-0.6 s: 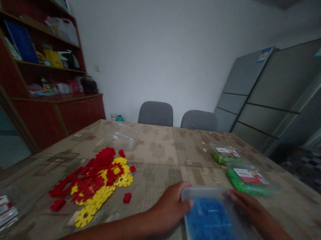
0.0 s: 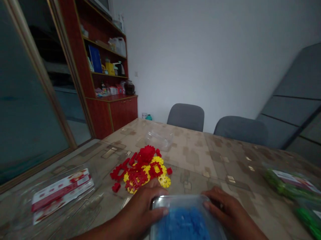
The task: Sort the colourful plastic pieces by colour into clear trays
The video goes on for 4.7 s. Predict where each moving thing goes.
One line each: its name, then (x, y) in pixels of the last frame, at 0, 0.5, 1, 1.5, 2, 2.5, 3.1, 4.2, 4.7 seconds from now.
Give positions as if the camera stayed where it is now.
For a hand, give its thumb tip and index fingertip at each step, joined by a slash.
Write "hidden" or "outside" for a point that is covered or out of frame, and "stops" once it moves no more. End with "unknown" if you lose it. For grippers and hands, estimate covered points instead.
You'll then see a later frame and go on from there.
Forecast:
clear plastic tray (blue pieces): (186, 222) (186, 226) (185, 226) (180, 224) (180, 227) (178, 226) (187, 233) (188, 238) (186, 236)
plain translucent lid: (186, 216) (188, 223) (187, 221) (179, 219) (180, 223) (179, 225) (194, 230) (184, 235) hidden
bunch of blue plastic pieces: (184, 225) (183, 230) (183, 230) (180, 228) (180, 230) (176, 229) (185, 235) outside outside
left hand: (170, 211)/(172, 206) (172, 208)/(175, 205) (172, 208)/(178, 201) (172, 208)/(175, 207) (175, 212)/(178, 204) (166, 211)/(162, 203) (180, 207)/(177, 204) (185, 218)/(188, 201) (156, 201)/(161, 164)
right hand: (204, 201)/(201, 207) (205, 204)/(200, 201) (196, 198)/(193, 204) (189, 195)/(190, 201) (186, 198)/(192, 204) (176, 202)/(190, 207) (192, 198)/(211, 211) (205, 209)/(214, 231) (213, 217)/(203, 220)

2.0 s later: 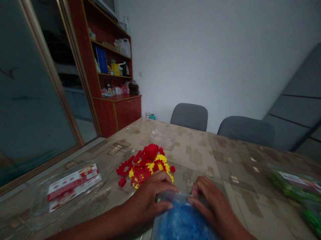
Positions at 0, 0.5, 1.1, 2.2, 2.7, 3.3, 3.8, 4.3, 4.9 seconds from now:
clear plastic tray (blue pieces): (182, 221) (180, 222) (190, 228) (190, 233) (188, 233) (174, 222) (142, 202) (114, 143) (132, 153)
plain translucent lid: (182, 215) (180, 216) (189, 216) (184, 218) (178, 219) (74, 196) (76, 203) stops
bunch of blue plastic pieces: (182, 224) (178, 223) (186, 229) (189, 235) (177, 233) (174, 223) (144, 202) (115, 142) (136, 156)
left hand: (177, 207)/(180, 200) (169, 206)/(165, 198) (182, 201)/(180, 200) (187, 211)/(190, 197) (160, 193)/(165, 161) (63, 178)/(67, 169) (118, 184)/(135, 164) (113, 141)/(111, 130) (125, 166)/(132, 149)
right hand: (189, 195)/(194, 201) (179, 198)/(192, 204) (194, 195)/(212, 208) (207, 206)/(215, 228) (214, 214)/(204, 217) (196, 209)/(198, 227) (167, 176)/(166, 191) (175, 166)/(171, 170) (177, 171)/(173, 171)

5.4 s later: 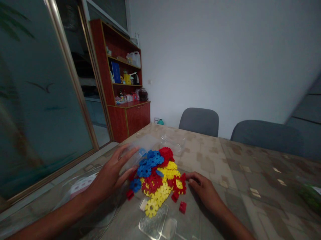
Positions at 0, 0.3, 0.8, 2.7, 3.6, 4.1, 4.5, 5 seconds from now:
clear plastic tray (blue pieces): (143, 150) (143, 146) (146, 150) (148, 138) stops
clear plastic tray (green pieces): hidden hidden hidden hidden (180, 239) (173, 234) (171, 236) (164, 234)
clear lid with pink cartoon label: hidden hidden hidden hidden (183, 234) (177, 235) (176, 236) (171, 238)
bunch of green plastic pieces: hidden hidden hidden hidden outside (168, 236) (166, 238) (158, 237)
left hand: (133, 166)/(138, 149) (134, 158)/(136, 141) (136, 165)/(143, 150) outside (163, 215)/(169, 202) (155, 215)/(156, 217) (155, 211)/(157, 213) (151, 214)/(154, 213)

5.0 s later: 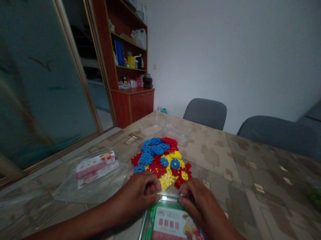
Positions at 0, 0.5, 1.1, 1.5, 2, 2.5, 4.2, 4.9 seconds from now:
clear plastic tray (green pieces): (172, 223) (168, 222) (167, 220) (165, 219) (166, 217) (184, 223) (169, 212) (140, 133)
clear lid with pink cartoon label: (174, 222) (172, 222) (169, 221) (169, 220) (169, 218) (184, 221) (97, 174) (97, 174)
bunch of green plastic pieces: (166, 225) (162, 224) (161, 219) (160, 218) (161, 216) (178, 224) (168, 212) (141, 133)
left hand: (155, 199)/(158, 198) (157, 198)/(156, 200) (159, 201)/(157, 202) (160, 199)/(158, 201) (161, 196)/(155, 199) (170, 191)/(163, 194) unknown
right hand: (183, 199)/(184, 202) (177, 202)/(186, 207) (175, 207)/(174, 203) (173, 204)/(175, 205) (171, 200)/(179, 205) (193, 200)/(203, 210) (198, 196)/(196, 213) (193, 170)/(186, 171)

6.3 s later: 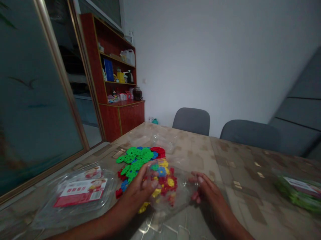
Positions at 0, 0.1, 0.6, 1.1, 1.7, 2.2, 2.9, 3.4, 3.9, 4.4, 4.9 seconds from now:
clear plastic tray (green pieces): (172, 187) (179, 191) (200, 165) (201, 161) (187, 150) (185, 146) stops
labelled clear box of lime green pieces: (299, 191) (299, 191) (299, 191) (299, 191) (299, 191) (299, 191) (299, 191) (240, 190) (182, 225) (183, 224) (182, 228)
left hand: (158, 178)/(156, 164) (166, 179)/(163, 168) (203, 177)/(190, 163) (203, 178)/(198, 164) (191, 166)/(187, 157) (189, 178)/(187, 164) (220, 216)/(220, 211) (189, 194)/(188, 180) (165, 208)/(170, 202) (163, 213)/(164, 212) (166, 213)/(164, 211)
right hand: (199, 175)/(192, 175) (207, 175)/(199, 175) (215, 159)/(214, 157) (217, 158)/(212, 159) (194, 155)/(193, 155) (200, 159)/(198, 158) outside (273, 203)/(270, 203) (219, 206)/(217, 211) (188, 208)/(193, 215) (189, 212)/(197, 216)

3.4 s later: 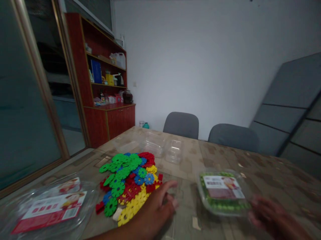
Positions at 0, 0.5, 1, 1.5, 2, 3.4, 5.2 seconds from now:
labelled clear box of lime green pieces: (222, 193) outside outside outside outside outside outside
left hand: (176, 201)/(176, 186) (151, 219)/(157, 211) (149, 225)/(149, 224) (151, 225)/(150, 222) (149, 227)/(157, 221) (146, 224)/(145, 225) (151, 198)/(137, 227)
right hand: (252, 202)/(250, 202) (205, 210)/(204, 216) (176, 216)/(180, 223) (176, 221)/(184, 224) (178, 226)/(185, 226) (170, 222)/(173, 226) (187, 214)/(184, 220)

